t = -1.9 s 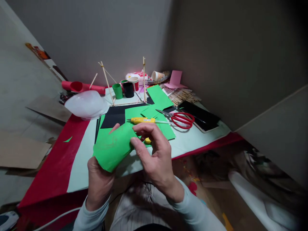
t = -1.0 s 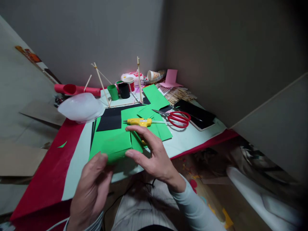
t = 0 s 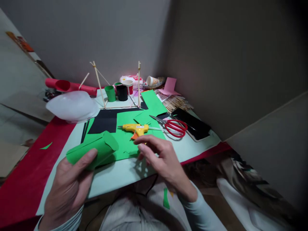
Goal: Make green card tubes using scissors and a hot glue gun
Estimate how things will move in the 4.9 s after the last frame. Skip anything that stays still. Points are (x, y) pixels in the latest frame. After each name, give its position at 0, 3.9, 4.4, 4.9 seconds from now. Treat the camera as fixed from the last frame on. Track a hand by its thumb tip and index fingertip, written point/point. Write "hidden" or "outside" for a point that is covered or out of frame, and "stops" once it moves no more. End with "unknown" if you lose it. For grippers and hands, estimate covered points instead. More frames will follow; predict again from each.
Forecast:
green card tube: (92, 151) (74, 148) stops
yellow hot glue gun: (136, 130) hidden (111, 163) (114, 162)
left hand: (102, 149)/(98, 137) (91, 147)/(79, 184) unknown

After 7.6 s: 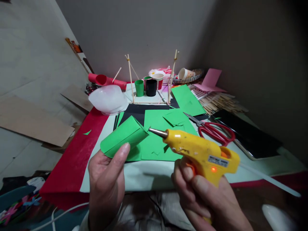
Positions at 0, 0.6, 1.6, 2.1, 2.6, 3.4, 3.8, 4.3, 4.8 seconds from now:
green card tube: (124, 137) (129, 135) (128, 137) (128, 136) (129, 135) (118, 131) (125, 136) stops
yellow hot glue gun: hidden (198, 156) hidden hidden hidden (167, 104) (167, 110) (164, 114) (165, 112)
left hand: (130, 140)/(129, 131) (135, 137)/(137, 132) (122, 143)/(130, 149) (116, 137)/(126, 147) (127, 136)/(131, 140) (126, 136)/(118, 140) (128, 145)/(120, 149) (137, 143)/(129, 143) (132, 141)/(127, 140)

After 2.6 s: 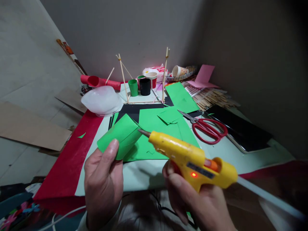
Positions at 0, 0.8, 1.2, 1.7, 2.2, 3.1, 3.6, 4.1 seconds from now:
green card tube: (119, 136) (111, 132) (119, 137) (120, 136) (118, 135) (116, 138) hidden hidden
yellow hot glue gun: hidden (158, 103) (158, 109) (156, 113) (157, 111) (156, 115) stops
left hand: (117, 137)/(121, 141) (119, 137)/(111, 141) (123, 146)/(114, 150) (131, 144)/(123, 143) (125, 141)/(121, 141) (119, 146)/(114, 147) unknown

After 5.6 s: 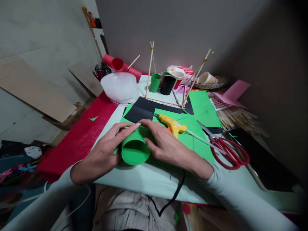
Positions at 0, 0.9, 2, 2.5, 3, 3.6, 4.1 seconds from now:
green card tube: (135, 146) (141, 134) (147, 126) (162, 116) (157, 117) (167, 139) (161, 134)
left hand: (127, 144)/(141, 124) (131, 145)/(125, 109) (135, 151)/(133, 110) (163, 138)/(151, 110) (136, 113)/(152, 110) unknown
right hand: (144, 140)/(137, 126) (131, 149)/(128, 125) (145, 134)/(135, 122) (161, 123)/(152, 120) (151, 132)/(148, 109) (151, 143)/(143, 130) (151, 140)/(145, 124)

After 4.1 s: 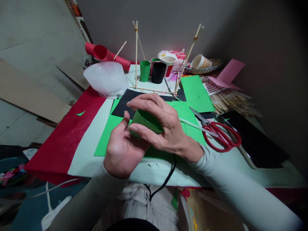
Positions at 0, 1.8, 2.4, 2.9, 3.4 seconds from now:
green card tube: (145, 122) (147, 111) (131, 110) (123, 118) (112, 98)
left hand: (132, 111)/(148, 113) (136, 120)/(130, 95) (116, 109)/(112, 97) (105, 99)/(110, 92) (128, 96)/(119, 61)
right hand: (129, 127)/(123, 111) (149, 104)/(149, 82) (136, 120)/(142, 100) (128, 138)/(132, 105) (174, 122)/(178, 130)

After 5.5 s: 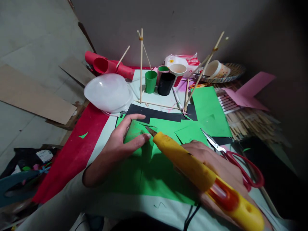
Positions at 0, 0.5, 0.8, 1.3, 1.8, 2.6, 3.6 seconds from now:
yellow hot glue gun: (197, 173) (181, 179) (177, 181) (176, 180) stops
left hand: (153, 132)/(145, 118) (152, 139)/(148, 122) (152, 139)/(148, 123) (152, 138)/(149, 123) (154, 138)/(149, 124) (154, 138)/(148, 121) (154, 136)/(146, 120)
right hand: (187, 169)/(174, 168) (190, 166)/(170, 163) (175, 168)/(178, 177) (179, 166)/(174, 169) (185, 169)/(173, 169) (183, 169)/(174, 170) (185, 168)/(177, 171)

